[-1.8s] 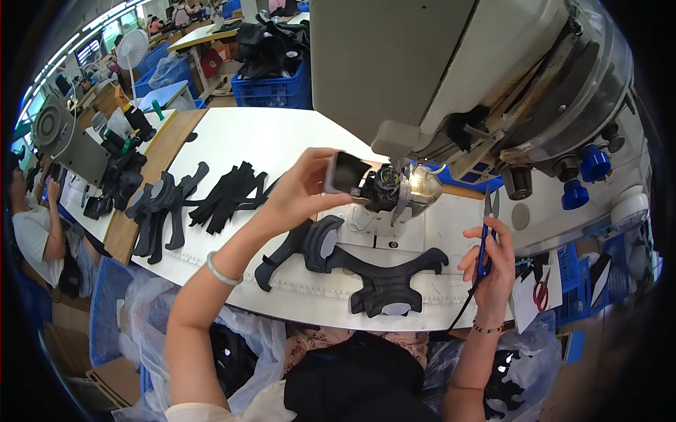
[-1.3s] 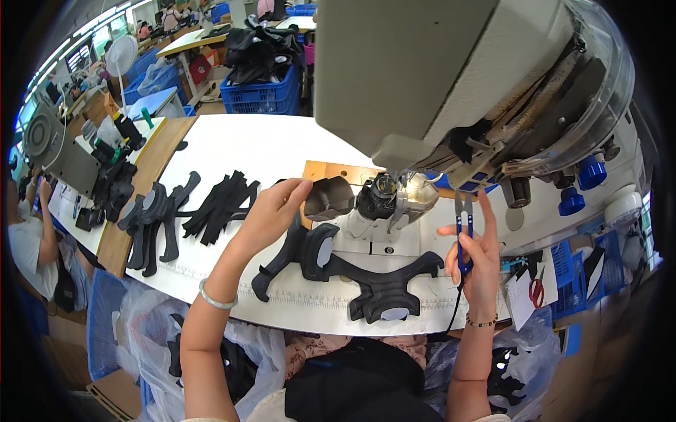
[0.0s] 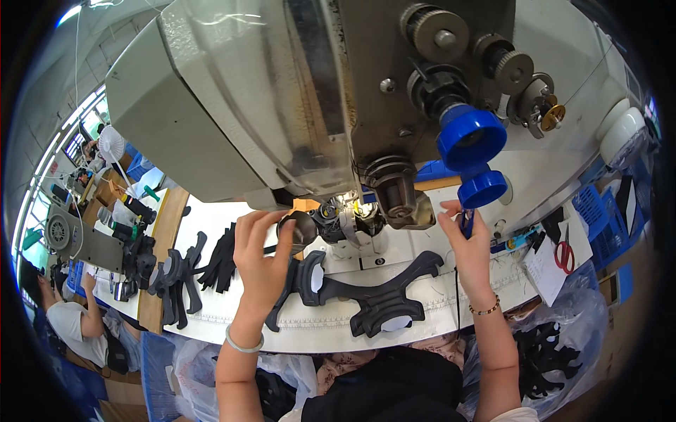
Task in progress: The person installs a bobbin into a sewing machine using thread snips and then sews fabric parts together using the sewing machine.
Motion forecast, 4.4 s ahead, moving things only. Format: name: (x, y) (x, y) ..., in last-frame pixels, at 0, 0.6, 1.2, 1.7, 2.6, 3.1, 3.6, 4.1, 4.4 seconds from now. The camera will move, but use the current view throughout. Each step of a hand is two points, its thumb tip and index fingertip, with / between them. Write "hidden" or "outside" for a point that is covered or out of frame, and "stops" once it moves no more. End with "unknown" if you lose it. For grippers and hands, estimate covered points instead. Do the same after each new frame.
blue-handled thread snips: (466, 224) (447, 239) (438, 249) (405, 249) (410, 231) (401, 223) (409, 238) (390, 264) (438, 203)
left hand: (290, 223)/(283, 213) (331, 217)/(324, 211) (328, 213)/(324, 210) (328, 217)/(323, 202) (266, 235)/(262, 233) (273, 238)/(270, 235) (286, 242)/(283, 237) (290, 248)/(288, 243) (288, 240)/(287, 232)
right hand: (440, 218)/(444, 206) (422, 246)/(424, 234) (413, 254)/(413, 247) (400, 247)/(387, 262) (380, 211)/(378, 228) (389, 221)/(380, 229) (384, 237)/(388, 217) (382, 232)/(374, 228) (413, 191)/(413, 187)

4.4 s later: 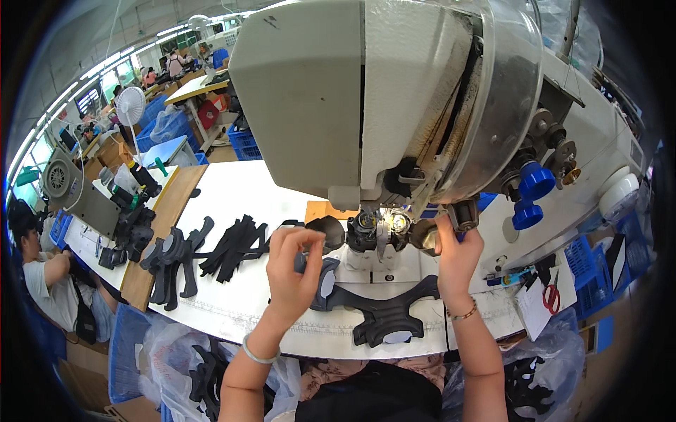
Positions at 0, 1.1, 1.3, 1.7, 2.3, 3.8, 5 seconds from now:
blue-handled thread snips: (458, 232) hidden hidden hidden hidden (439, 281) (328, 257)
shiny metal bobbin cover: (426, 236) (426, 236) (429, 233) (405, 223) (401, 225) stops
left hand: (317, 242)/(319, 235) (372, 201)/(368, 190) (369, 202)/(364, 189) (364, 198)/(363, 187) (371, 193)/(373, 184) (348, 226)/(355, 218) (326, 211)/(334, 205)
right hand: (439, 218)/(439, 214) (437, 195)/(438, 197) (440, 207)/(442, 214) (430, 241)/(434, 227) (418, 203)/(412, 230) (441, 271)/(424, 271) (331, 256)/(323, 269)

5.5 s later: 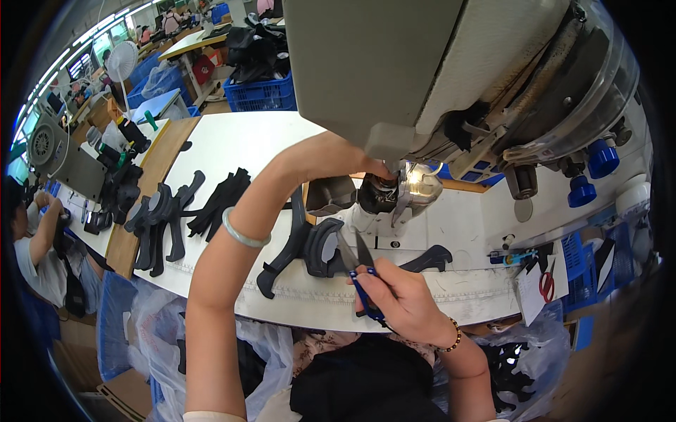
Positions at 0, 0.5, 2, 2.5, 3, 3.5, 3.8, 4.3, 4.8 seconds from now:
blue-handled thread snips: (361, 274) (388, 276) (438, 245) (422, 280) (458, 310) (462, 307) (449, 301) hidden hidden
left hand: (390, 180)/(387, 156) (385, 166)/(390, 155) (314, 178)/(313, 173) (350, 193)/(350, 181) (348, 193)/(349, 182) (372, 182)/(372, 171) (376, 184)/(374, 178) (322, 195)/(323, 187) (298, 197)/(302, 187)
right hand: (359, 282)/(358, 286) (386, 281)/(383, 292) (404, 233)/(403, 213) (391, 251)/(385, 241) (419, 271)/(417, 273) (436, 274)/(429, 266) (438, 274)/(434, 259) (497, 176)/(491, 159) (461, 127)/(449, 122)

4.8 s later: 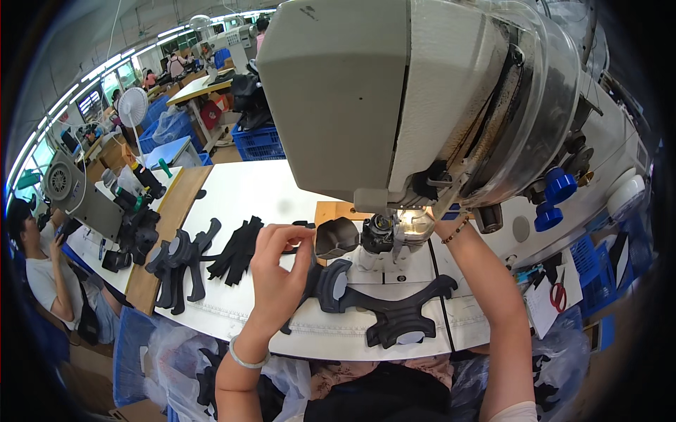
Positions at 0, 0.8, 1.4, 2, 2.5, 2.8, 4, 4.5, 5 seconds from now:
blue-handled thread snips: hidden hidden (487, 233) (462, 231) (421, 279) (421, 281) (478, 261) (491, 261) (548, 262)
gold bobbin: hidden hidden hidden hidden (364, 302) (396, 303) (464, 259) (475, 261) (534, 262)
silver bobbin case: hidden hidden hidden hidden (365, 303) (392, 302) (428, 288) (434, 293) hidden
left hand: (305, 243)/(307, 234) (345, 254)/(350, 235) (383, 228)/(376, 215) (371, 207)/(363, 208) (360, 309)/(361, 291) (392, 313)/(399, 296) (429, 299)/(429, 287) (431, 302)/(436, 288) (423, 309)/(431, 297)
right hand: (450, 161)/(439, 157) (443, 165)/(436, 173) (476, 221)/(472, 215) (491, 212)/(455, 211) (401, 291)/(387, 289) (403, 304)/(389, 299) (472, 260)/(459, 262) (487, 260)/(471, 259) (542, 266)/(523, 251)

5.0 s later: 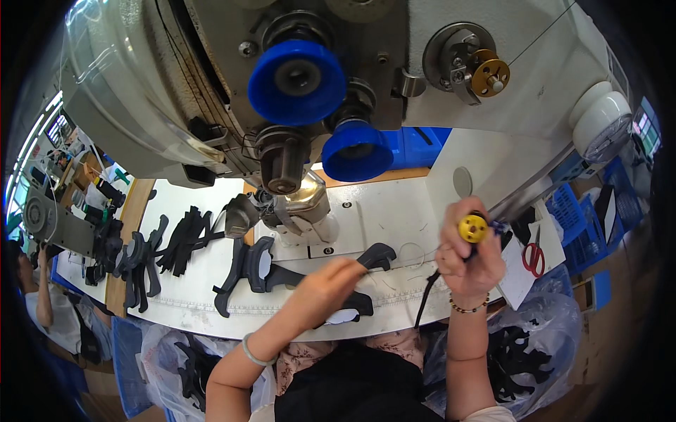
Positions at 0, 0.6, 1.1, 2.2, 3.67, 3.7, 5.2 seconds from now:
blue-handled thread snips: (494, 227) (439, 267) (391, 280) (551, 237) (395, 273) (409, 259) (481, 255)
gold bobbin: (472, 228) (411, 267) (376, 265) (317, 265) (294, 272) (291, 271) (460, 249)
left hand: (355, 285)/(362, 271) (328, 266)/(337, 246) (371, 280)/(372, 251) (312, 270)/(315, 251) (287, 276)/(290, 256) (285, 275)/(288, 255) (334, 264)/(338, 254)
right hand: (485, 233)/(454, 212) (404, 282)/(416, 257) (367, 280)/(382, 259) (539, 229)/(547, 213) (368, 283)/(368, 281) (384, 273)/(382, 275) (456, 257)/(452, 244)

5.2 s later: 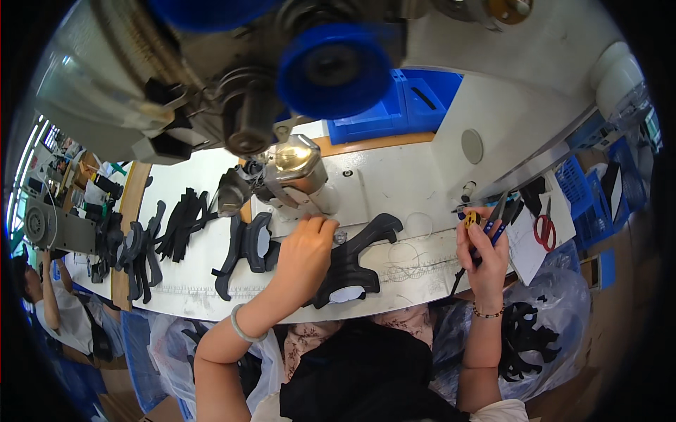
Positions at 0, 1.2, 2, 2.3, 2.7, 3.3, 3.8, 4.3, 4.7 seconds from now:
blue-handled thread snips: (493, 227) (377, 234) (372, 222) (366, 236) (353, 252) (339, 229) (358, 237) (343, 231) (316, 189)
gold bobbin: (471, 219) (356, 257) (313, 247) (303, 251) (296, 251) (316, 277) (299, 262) (302, 238) (247, 177)
silver bobbin case: (339, 236) (352, 257) (318, 243) (309, 247) (302, 248) (322, 274) (306, 262) (305, 237) (253, 177)
left hand: (336, 238)/(340, 227) (344, 263)/(355, 237) (310, 251)/(311, 231) (304, 256)/(307, 238) (292, 256)/(294, 236) (313, 284)/(315, 264) (282, 255)/(309, 230) (285, 238)/(293, 216) (252, 192)/(247, 178)
right hand: (467, 228)/(462, 214) (360, 254)/(367, 261) (346, 230)/(346, 231) (344, 240)/(341, 231) (348, 257)/(333, 246) (326, 239)/(329, 234) (333, 253)/(315, 225) (319, 245)/(312, 231) (289, 216)/(286, 218)

